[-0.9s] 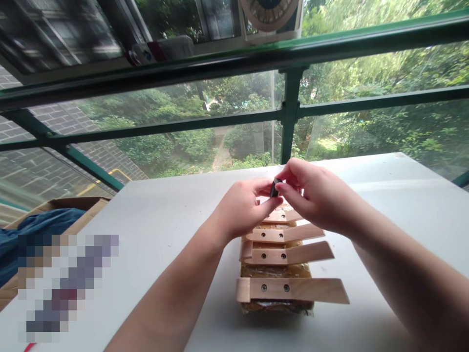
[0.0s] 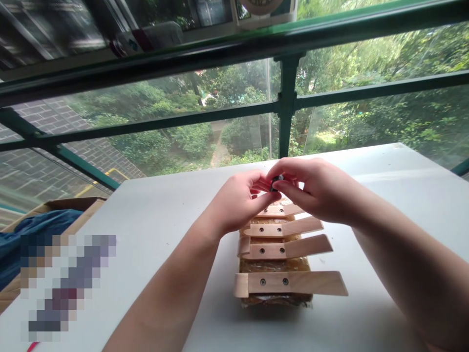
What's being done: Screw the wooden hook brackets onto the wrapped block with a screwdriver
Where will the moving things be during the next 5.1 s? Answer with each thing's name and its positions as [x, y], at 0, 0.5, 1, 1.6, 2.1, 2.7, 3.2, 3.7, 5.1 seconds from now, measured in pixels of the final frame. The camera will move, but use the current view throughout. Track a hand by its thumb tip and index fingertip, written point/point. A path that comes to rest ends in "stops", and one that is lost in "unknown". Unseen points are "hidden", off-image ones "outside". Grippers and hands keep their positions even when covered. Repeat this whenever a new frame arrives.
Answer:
left hand: [283, 198]/[279, 189] [285, 201]/[279, 200] [284, 202]/[280, 194] [280, 197]/[280, 197] [285, 201]/[277, 193] [286, 200]/[278, 194] [283, 200]/[279, 200] [289, 200]/[285, 196] [279, 199]/[284, 200]
right hand: [282, 187]/[270, 185] [272, 187]/[286, 189] [271, 176]/[296, 182] [286, 186]/[275, 183] [276, 181]/[290, 187] [274, 180]/[284, 186] [286, 188]/[284, 190] [278, 181]/[297, 191] [280, 183]/[298, 187]

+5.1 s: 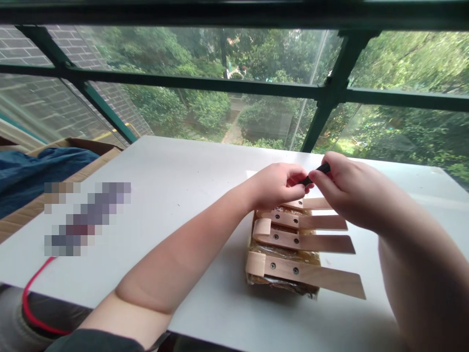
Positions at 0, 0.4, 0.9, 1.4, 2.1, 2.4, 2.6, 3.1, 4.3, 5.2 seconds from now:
left hand: [307, 190]/[310, 192] [318, 192]/[312, 189] [317, 194]/[308, 184] [312, 191]/[306, 184] [317, 188]/[307, 180] [315, 188]/[313, 184] [314, 186]/[313, 187] [319, 191]/[307, 176] [286, 188]/[288, 189] [285, 190]/[278, 193]
right hand: [313, 174]/[332, 182] [309, 174]/[326, 189] [317, 179]/[313, 171] [319, 173]/[315, 168] [312, 170]/[320, 171] [329, 176]/[314, 170] [325, 171]/[316, 168] [309, 167]/[329, 176] [300, 171]/[323, 179] [319, 164]/[316, 165]

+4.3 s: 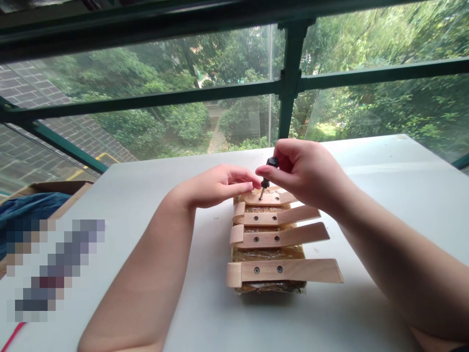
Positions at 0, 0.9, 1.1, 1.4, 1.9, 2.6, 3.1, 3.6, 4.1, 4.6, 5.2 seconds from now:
small black-handled screwdriver: [267, 177] [273, 168] [271, 178] [271, 180] [268, 177] [270, 176] stops
left hand: [255, 189]/[261, 188] [255, 191]/[253, 195] [256, 192]/[252, 194] [257, 193]/[252, 193] [256, 192]/[255, 193] [274, 190]/[269, 181] [279, 187]/[269, 180] [279, 186]/[278, 183] [279, 189]/[269, 182] [280, 187]/[280, 183] [280, 190]/[273, 183]
right hand: [261, 171]/[286, 173] [275, 160]/[275, 161] [271, 171]/[272, 172] [268, 176]/[272, 176] [267, 174]/[268, 173] [263, 169]/[284, 173] [282, 169]/[270, 161] [278, 167]/[282, 172] [278, 176]/[268, 168] [276, 170]/[287, 172] [284, 176]/[267, 167]

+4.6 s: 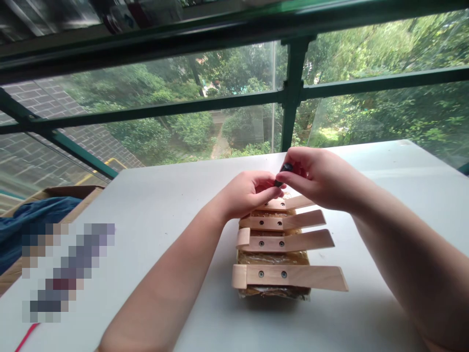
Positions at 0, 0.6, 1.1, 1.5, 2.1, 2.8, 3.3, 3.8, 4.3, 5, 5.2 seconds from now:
left hand: [285, 193]/[285, 188] [285, 195]/[278, 189] [279, 192]/[282, 198] [284, 194]/[282, 189] [283, 196]/[281, 194] [291, 197]/[274, 189] [283, 195]/[281, 191] [278, 198]/[281, 194] [289, 197]/[273, 187] [282, 196]/[285, 189] [285, 198]/[285, 188]
right hand: [281, 176]/[292, 178] [288, 182]/[273, 173] [286, 183]/[274, 182] [284, 186]/[277, 185] [284, 187]/[284, 187] [270, 179]/[297, 185] [290, 182]/[272, 175] [278, 183]/[294, 183] [275, 180]/[293, 181] [282, 185]/[275, 181] [281, 183]/[280, 178]

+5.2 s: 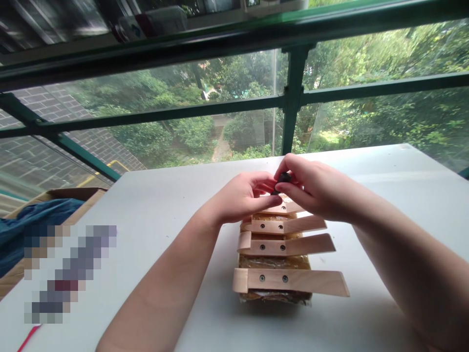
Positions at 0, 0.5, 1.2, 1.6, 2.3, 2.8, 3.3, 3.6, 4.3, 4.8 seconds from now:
left hand: [286, 202]/[287, 192] [291, 204]/[275, 190] [283, 199]/[286, 193] [285, 199]/[287, 194] [287, 201]/[277, 188] [278, 196]/[282, 187] [281, 197]/[285, 194] [278, 196]/[282, 197] [284, 202]/[273, 192] [282, 205]/[275, 192]
right hand: [282, 187]/[282, 182] [273, 187]/[293, 183] [286, 188]/[272, 185] [284, 190]/[280, 185] [279, 186]/[289, 182] [286, 187]/[273, 182] [285, 190]/[280, 187] [278, 191]/[284, 188] [272, 189]/[284, 186] [292, 189]/[273, 184]

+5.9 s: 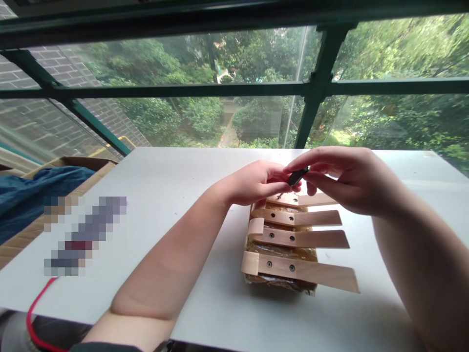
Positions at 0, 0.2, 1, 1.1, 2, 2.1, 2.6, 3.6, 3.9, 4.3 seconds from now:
wrapped block with wooden hook brackets: [281, 242] [281, 242] [281, 242] [281, 242] [281, 242] [281, 242] [278, 242] [268, 241] stops
left hand: [293, 188]/[302, 190] [294, 190]/[300, 189] [294, 190]/[297, 185] [295, 191]/[298, 184] [300, 187]/[297, 186] [300, 188]/[296, 186] [301, 192]/[301, 170] [302, 197]/[295, 171] [298, 195]/[295, 169] [295, 192]/[298, 171]
right hand: [308, 180]/[291, 170] [306, 179]/[291, 173] [296, 177]/[303, 174] [297, 176]/[310, 174] [310, 183]/[292, 177] [308, 183]/[290, 178] [298, 174]/[291, 169] [301, 189]/[290, 180] [306, 183]/[289, 179] [302, 181]/[296, 175]

